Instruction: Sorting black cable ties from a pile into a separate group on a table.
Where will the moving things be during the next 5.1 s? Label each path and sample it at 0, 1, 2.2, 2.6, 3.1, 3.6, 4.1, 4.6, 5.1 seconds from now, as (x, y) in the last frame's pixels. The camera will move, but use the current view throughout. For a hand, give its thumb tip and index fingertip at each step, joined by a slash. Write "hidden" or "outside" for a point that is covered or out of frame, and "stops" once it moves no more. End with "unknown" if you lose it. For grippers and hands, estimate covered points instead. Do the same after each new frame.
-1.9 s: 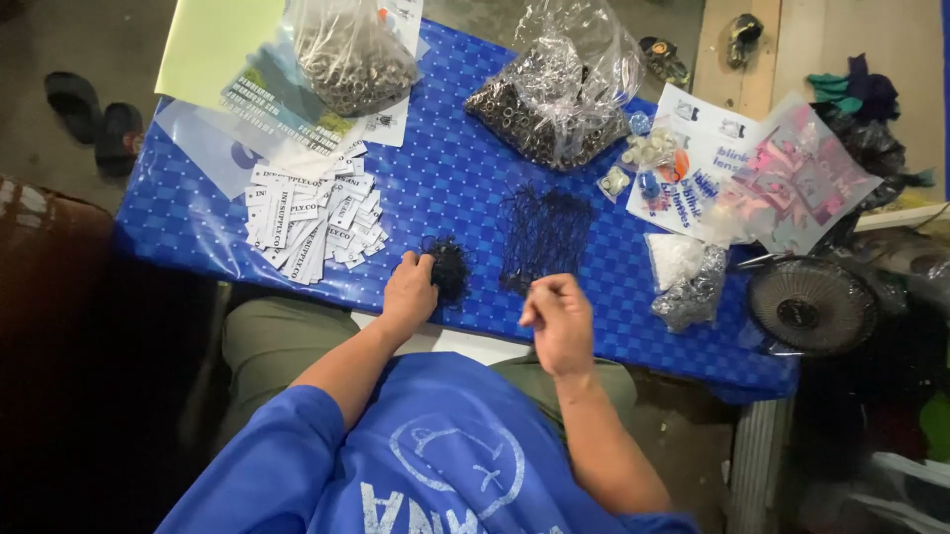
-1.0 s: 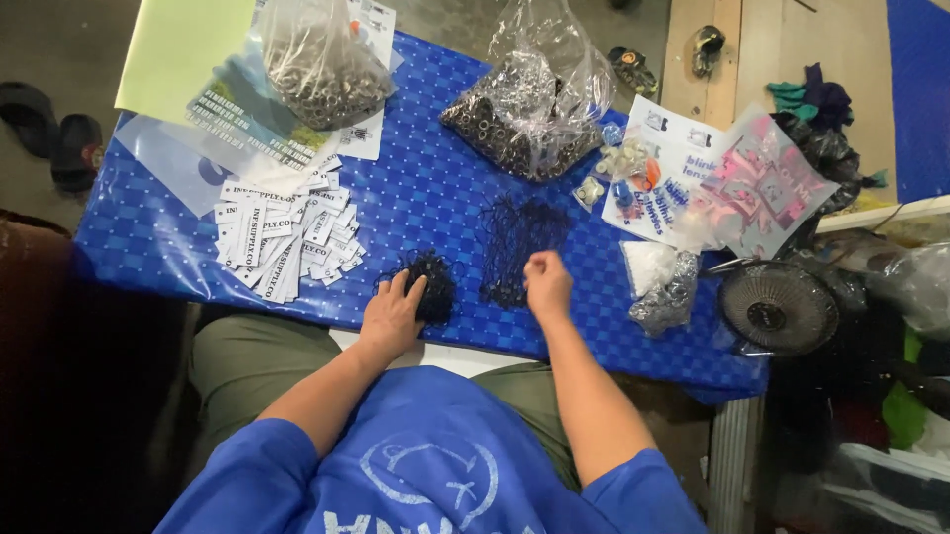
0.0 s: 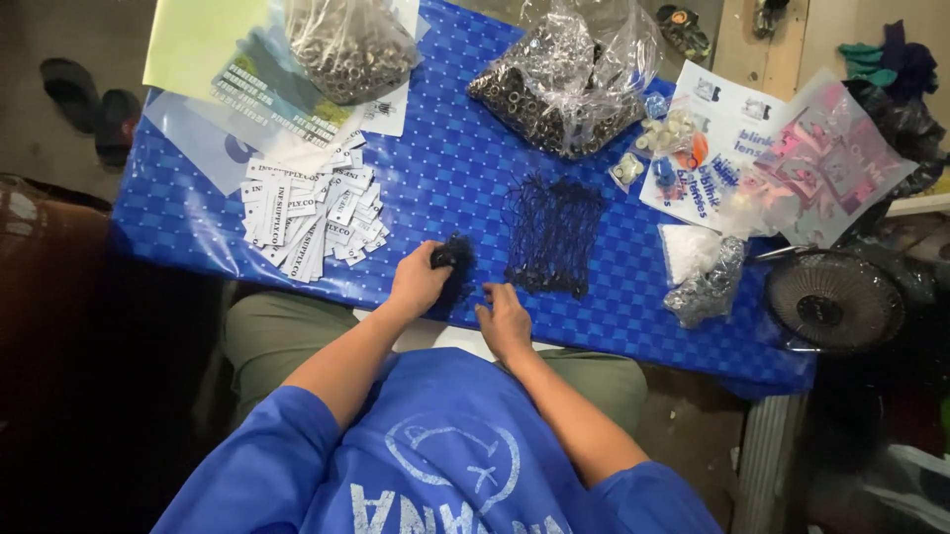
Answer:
black cable tie: hidden (477, 288) (564, 282) (575, 211) (543, 236) hidden hidden hidden hidden
left hand: (450, 269)/(445, 250) (439, 280)/(449, 252) (470, 296)/(468, 292) (442, 303)/(444, 261) (438, 320)/(443, 269) (424, 313)/(444, 269) (430, 320)/(444, 269) (451, 291)/(437, 247) (490, 290)/(488, 284)
right hand: (479, 308)/(484, 290) (481, 305)/(486, 304) (579, 271)/(579, 262) (588, 196)/(590, 187) (544, 266)/(542, 262) (478, 295)/(482, 288) (479, 296)/(486, 293) (514, 289)/(511, 289) (521, 287)/(521, 280)

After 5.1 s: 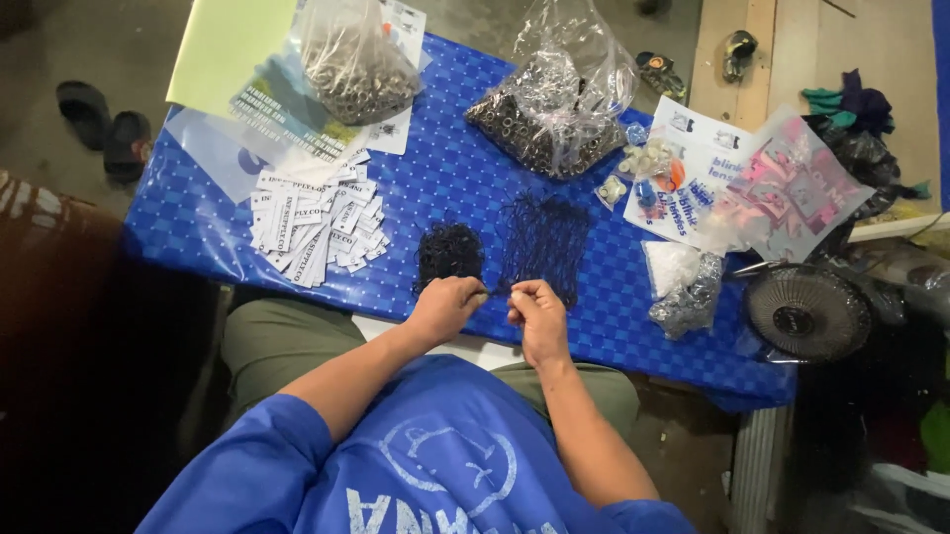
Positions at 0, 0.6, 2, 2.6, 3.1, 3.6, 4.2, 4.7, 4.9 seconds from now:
black cable tie: (497, 292) (482, 294) (499, 303) (541, 331) (564, 257) (545, 253) (594, 279) (549, 260) (539, 261)
left hand: (484, 299)/(482, 293) (467, 276)/(471, 285) (442, 251)/(449, 259) (449, 259)/(454, 267) (451, 274)/(446, 260) (443, 288)/(439, 269) (436, 320)/(444, 276) (438, 329)/(447, 279) (436, 329)/(446, 279)
right hand: (514, 295)/(514, 289) (492, 309)/(492, 292) (517, 317)/(516, 306) (550, 338)/(544, 334) (571, 249)/(566, 241) (549, 260)/(550, 253) (606, 269)/(610, 261) (552, 265)/(553, 258) (540, 285)/(541, 280)

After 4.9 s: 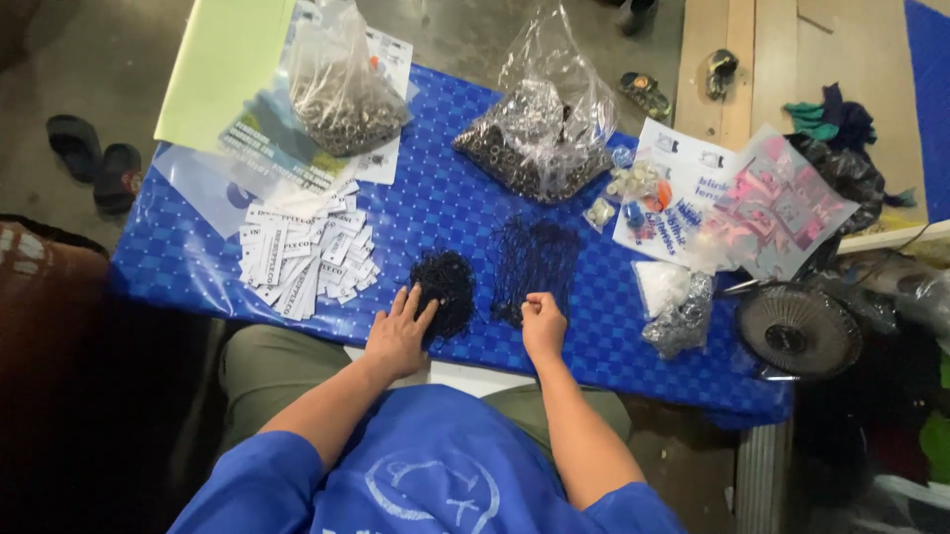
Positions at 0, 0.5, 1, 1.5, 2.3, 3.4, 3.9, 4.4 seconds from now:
black cable tie: hidden hidden hidden (472, 322) (535, 323) (537, 286) hidden hidden
left hand: (423, 356)/(433, 304) (427, 355)/(435, 303) (430, 359)/(435, 310) (429, 354)/(435, 311) (450, 306)/(442, 308) (433, 358)/(435, 297) (444, 341)/(440, 285) (434, 301)/(435, 279)
right hand: (529, 306)/(529, 301) (477, 335)/(477, 320) (469, 329)/(471, 313) (481, 322)/(481, 332) (538, 316)/(536, 320) (536, 306)/(542, 305) (478, 346)/(482, 332) (466, 355)/(468, 333)

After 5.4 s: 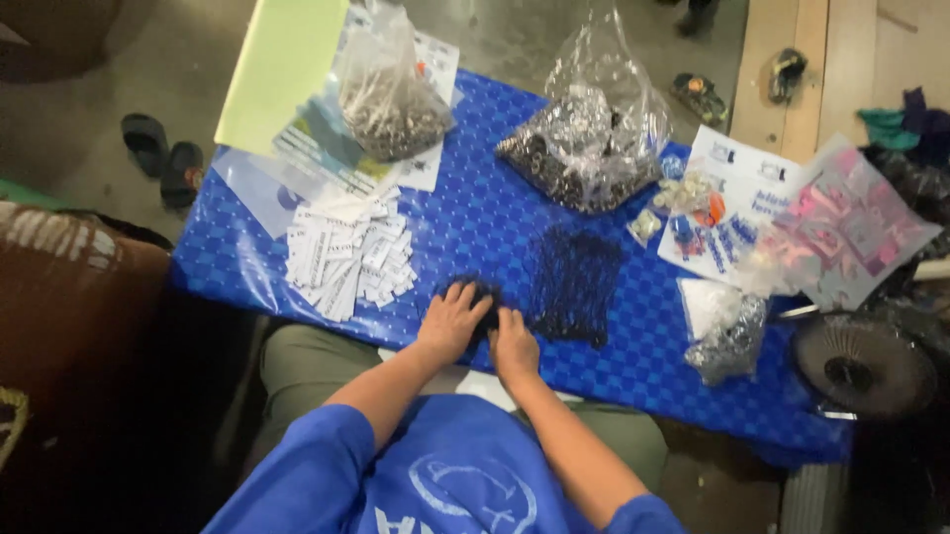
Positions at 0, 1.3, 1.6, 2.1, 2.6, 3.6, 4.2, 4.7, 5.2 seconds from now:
black cable tie: hidden (509, 344) (497, 343) (537, 334) (517, 335) (515, 341) (593, 328) (596, 295) hidden
left hand: (470, 322)/(490, 301) (467, 322)/(471, 305) (483, 310)/(485, 287) (531, 348)/(537, 332) (506, 328)/(509, 330) (472, 313)/(476, 312) (500, 360)/(500, 348) (470, 339)/(469, 328) (537, 376)/(543, 360)
right hand: (494, 332)/(499, 314) (519, 351)/(518, 344) (499, 354)/(495, 345) (549, 329)/(547, 319) (533, 337)/(532, 328) (535, 353)/(528, 345) (604, 324)/(596, 319) (598, 309)/(602, 303) (542, 338)/(535, 328)

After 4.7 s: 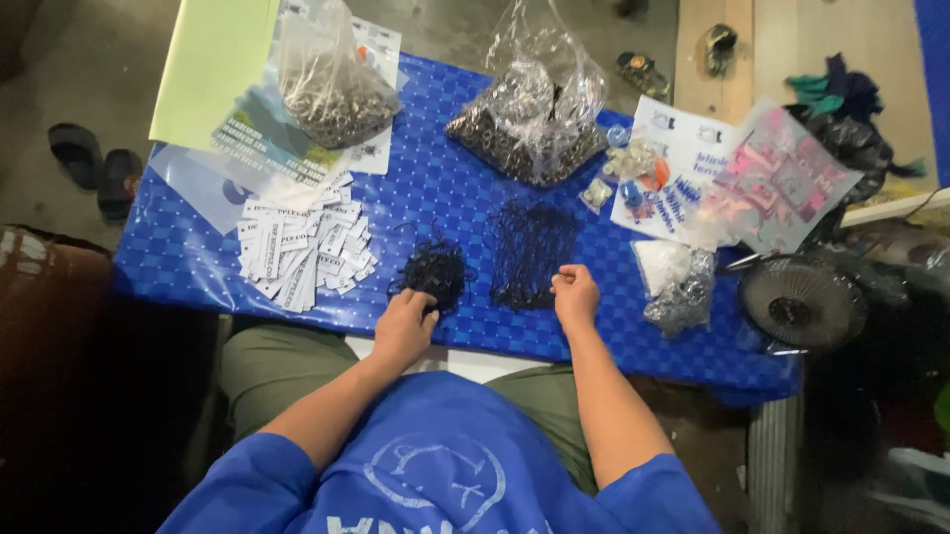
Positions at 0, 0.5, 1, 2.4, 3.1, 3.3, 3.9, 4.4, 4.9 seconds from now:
tangled pile of black cable ties: (433, 276) (433, 276) (433, 276) (423, 275) (446, 250) (432, 261) (417, 273) (424, 280) (424, 280)
black cable tie: hidden hidden hidden hidden hidden (437, 307) (513, 313) (547, 237) (522, 268)
left hand: (434, 316)/(432, 305) (500, 343)/(505, 326) (643, 491)/(640, 495) (414, 295)/(417, 275) (440, 269)/(444, 247) (431, 275)/(433, 252) (428, 298)/(411, 261) (425, 331)/(416, 283) (432, 346)/(420, 288)
right hand: (558, 277)/(562, 271) (504, 308)/(497, 299) (410, 424)/(377, 412) (465, 309)/(467, 302) (416, 320)/(427, 324) (433, 315)/(440, 317) (524, 310)/(514, 300) (553, 228)/(550, 222) (526, 291)/(526, 287)

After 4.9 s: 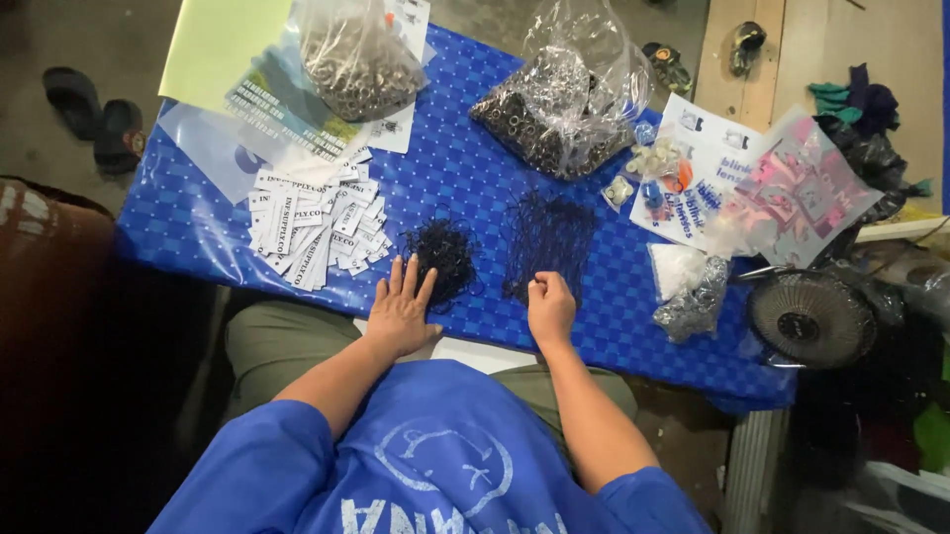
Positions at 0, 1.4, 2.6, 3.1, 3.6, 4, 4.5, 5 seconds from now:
black cable tie: hidden (474, 301) (563, 324) (619, 259) (547, 272) (538, 276) hidden hidden
right hand: (539, 283)/(538, 279) (485, 308)/(482, 305) (577, 315)/(574, 307) (630, 244)/(633, 238) (549, 289)/(550, 284) (536, 299)/(535, 294) (469, 298)/(467, 288) (483, 293)/(482, 288)

